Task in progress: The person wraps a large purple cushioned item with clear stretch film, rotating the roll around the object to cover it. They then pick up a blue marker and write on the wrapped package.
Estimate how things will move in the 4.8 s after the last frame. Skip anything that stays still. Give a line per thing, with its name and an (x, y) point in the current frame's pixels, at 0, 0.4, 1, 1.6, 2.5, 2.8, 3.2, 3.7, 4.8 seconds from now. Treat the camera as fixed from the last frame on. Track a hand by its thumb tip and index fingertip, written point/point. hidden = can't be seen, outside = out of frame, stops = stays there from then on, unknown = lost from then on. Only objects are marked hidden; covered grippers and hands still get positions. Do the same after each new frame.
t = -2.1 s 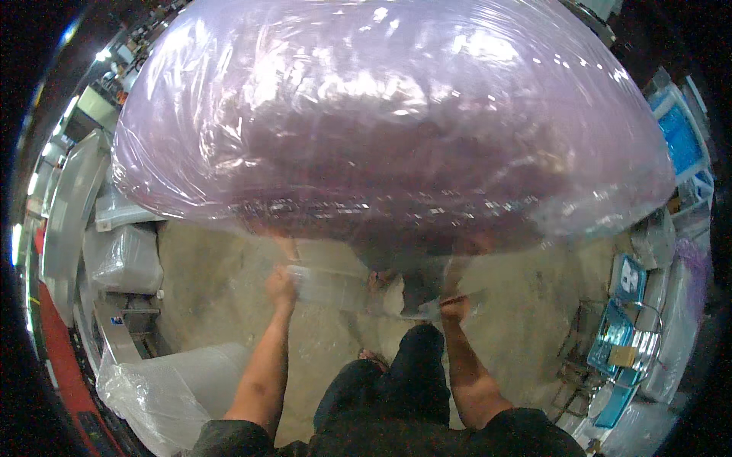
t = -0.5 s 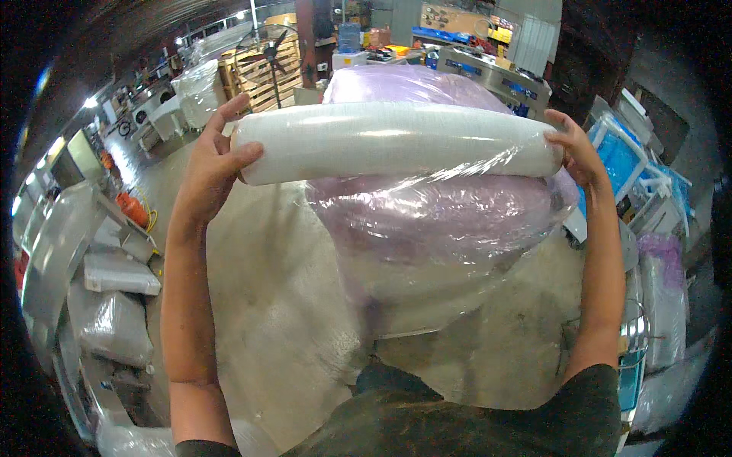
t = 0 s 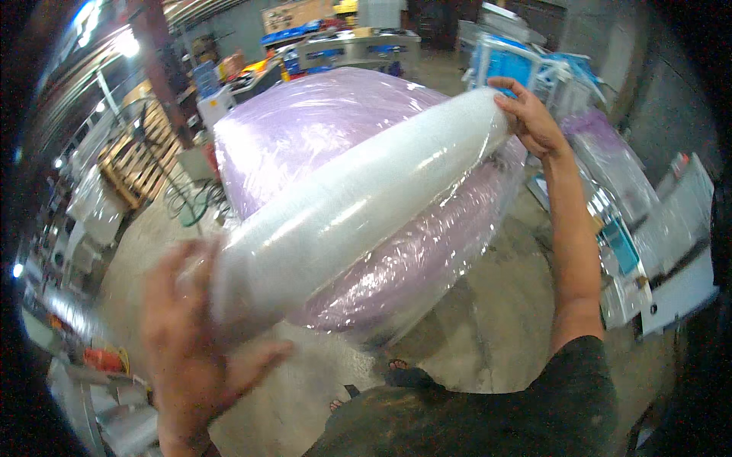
roll of clear stretch film: (360, 203) (364, 188) (317, 165) (283, 139) (240, 136) (246, 118) (240, 131) (277, 143) (261, 100)
large purple wrapped package: (377, 211) (377, 211) (377, 211) (377, 211) (331, 205) (355, 184) (346, 180) (330, 167) (330, 167)
left hand: (248, 319)/(198, 242) (281, 308)/(236, 223) (217, 216)/(220, 203) (247, 155)/(248, 109) (267, 118)/(274, 96) (248, 101)/(267, 80) (255, 104)/(276, 101) (301, 75)/(327, 77) (327, 63)/(332, 72)
right hand: (493, 96)/(486, 84) (492, 99)/(503, 100) (555, 173)/(558, 169) (495, 175)/(499, 160) (313, 323)/(349, 292) (354, 376)/(397, 331) (283, 219)/(322, 215) (215, 183)/(236, 185) (166, 148)/(163, 168)

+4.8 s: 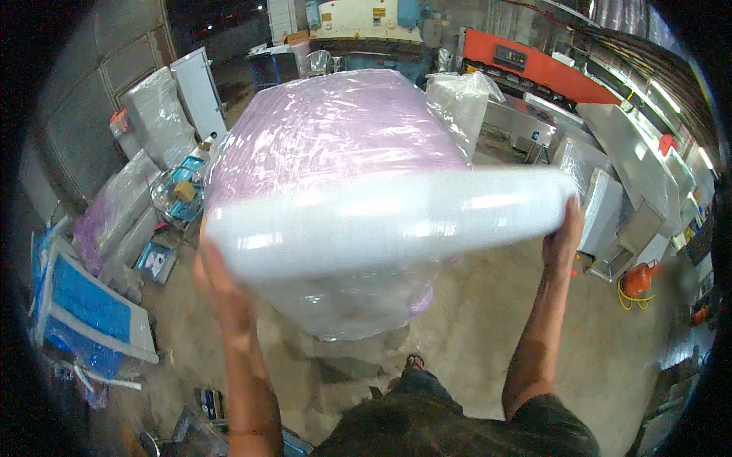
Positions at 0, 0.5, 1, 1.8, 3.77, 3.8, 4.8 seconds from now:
roll of clear stretch film: (395, 217) (380, 262) (384, 291) (394, 298) (450, 452) outside (533, 409)
large purple wrapped package: (343, 171) (343, 171) (343, 171) (343, 171) (341, 209) (339, 209) (312, 204)
left hand: (208, 244)/(226, 232) (240, 299)/(225, 292) (244, 295)/(254, 294) (388, 288)/(387, 274) (465, 236)/(484, 211) (464, 237)/(485, 212) (344, 313)/(368, 290)
right hand: (568, 197)/(555, 186) (533, 261)/(531, 233) (494, 287)/(498, 271) (471, 268)/(466, 270) outside outside (611, 428)/(628, 421)

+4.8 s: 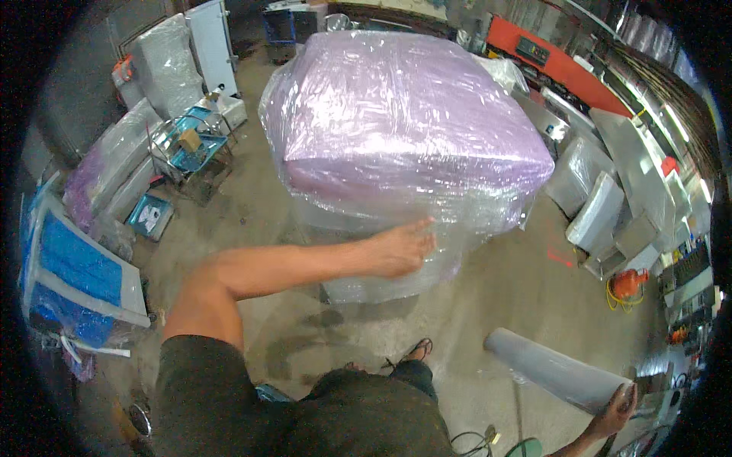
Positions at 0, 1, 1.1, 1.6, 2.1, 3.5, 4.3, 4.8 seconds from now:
roll of clear stretch film: (558, 372) (545, 330) (540, 331) (524, 326) (520, 373) (459, 439) (460, 446) (460, 446)
large purple wrapped package: (395, 154) (365, 160) (366, 165) (380, 169) (391, 174) (354, 177) stops
left hand: (417, 270)/(444, 248) (356, 39)/(340, 35) (381, 32)/(369, 32) (503, 107)/(478, 103) (539, 198)/(524, 175) (484, 217)/(511, 221) (524, 335)/(524, 333) (504, 387)/(502, 385)
right hand: (623, 390)/(635, 387) (580, 318)/(588, 318) (577, 325)/(586, 322) (562, 343)/(569, 345) (545, 383)/(550, 387) (463, 446)/(461, 453) (440, 408)/(428, 415) (374, 450)/(371, 448)

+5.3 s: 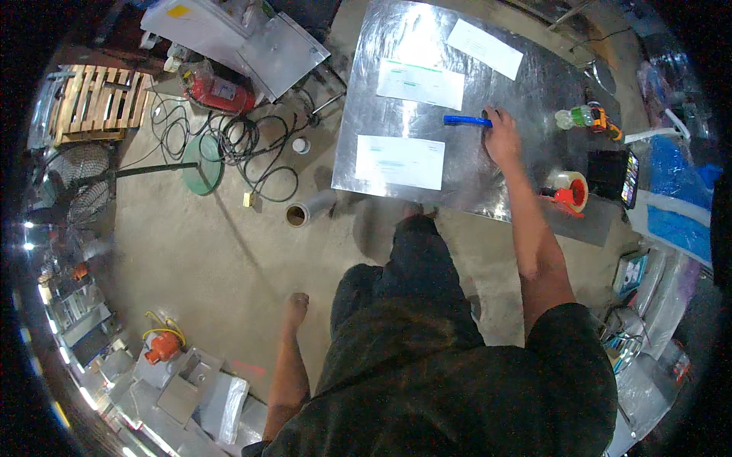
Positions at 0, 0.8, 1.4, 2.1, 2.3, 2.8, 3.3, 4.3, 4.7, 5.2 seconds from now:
blue marker: (468, 121) (348, 286) (400, 359) (432, 375) (419, 376) (383, 369) (292, 400) outside outside outside
left hand: (305, 295)/(306, 295) (326, 277)/(331, 251) (346, 307)/(350, 287) (386, 65)/(378, 51) (393, 68)/(384, 52) (400, 245)/(416, 229) (283, 394)/(300, 393) outside outside outside
right hand: (491, 132)/(489, 110) (373, 305)/(378, 291) (405, 337)/(398, 333) (442, 362)/(437, 360) (430, 362)/(425, 359) (388, 361)/(387, 358) (294, 400)/(295, 399) outside outside outside

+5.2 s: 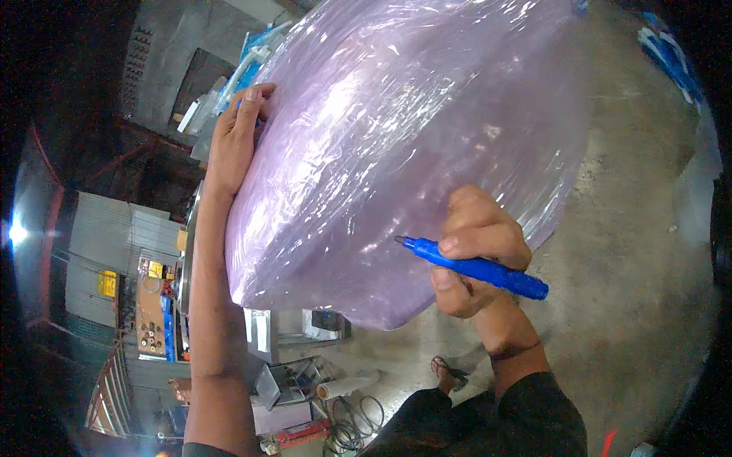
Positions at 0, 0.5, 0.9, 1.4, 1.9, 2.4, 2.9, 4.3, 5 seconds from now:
blue marker: (474, 267) (460, 270) (442, 251) (491, 245) (494, 228) (483, 228) (501, 216) (520, 188) (467, 272)
blue marker cap: (253, 103) (255, 114) (256, 123) (256, 122) (253, 125) (253, 127) (253, 126) (249, 131) (248, 128)
left hand: (251, 91)/(268, 107) (251, 92)/(269, 105) (251, 91)/(265, 120) (250, 89)/(263, 122) (246, 90)/(260, 121) (245, 92)/(260, 123) (247, 92)/(261, 122) (242, 96)/(256, 127) (240, 94)/(254, 124)
right hand: (428, 257)/(441, 246) (411, 236)/(422, 222) (408, 240)/(415, 227) (444, 235)/(470, 217) (442, 215)/(457, 203) (438, 221)/(450, 198) (463, 214)/(482, 191) (484, 169)/(494, 154) (432, 265)/(444, 254)

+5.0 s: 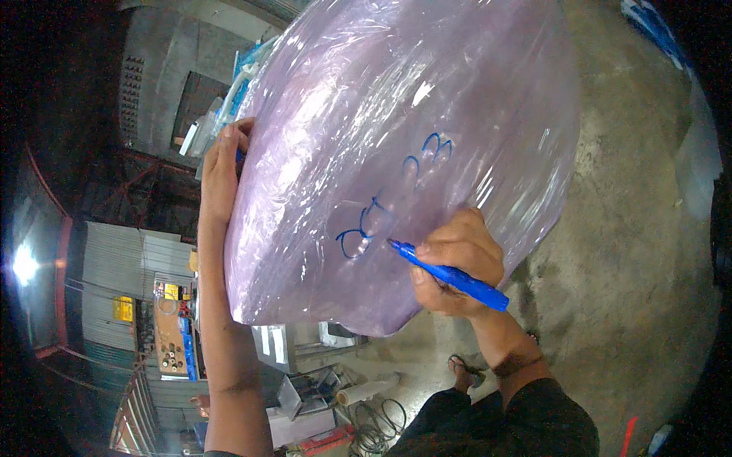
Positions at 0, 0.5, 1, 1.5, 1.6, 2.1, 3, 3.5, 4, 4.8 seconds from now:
blue marker: (450, 274) (462, 276) (472, 247) (483, 244) (509, 248) (499, 228) (486, 271) (497, 269) (473, 314) (437, 309)
right hand: (416, 270)/(424, 260) (418, 266)/(426, 256) (440, 241)/(447, 230) (452, 241)/(467, 226) (470, 238)/(483, 224) (464, 214)/(471, 203) (452, 269)/(464, 256) (458, 273)/(468, 260) (439, 311)/(446, 302) (418, 307)/(422, 302)

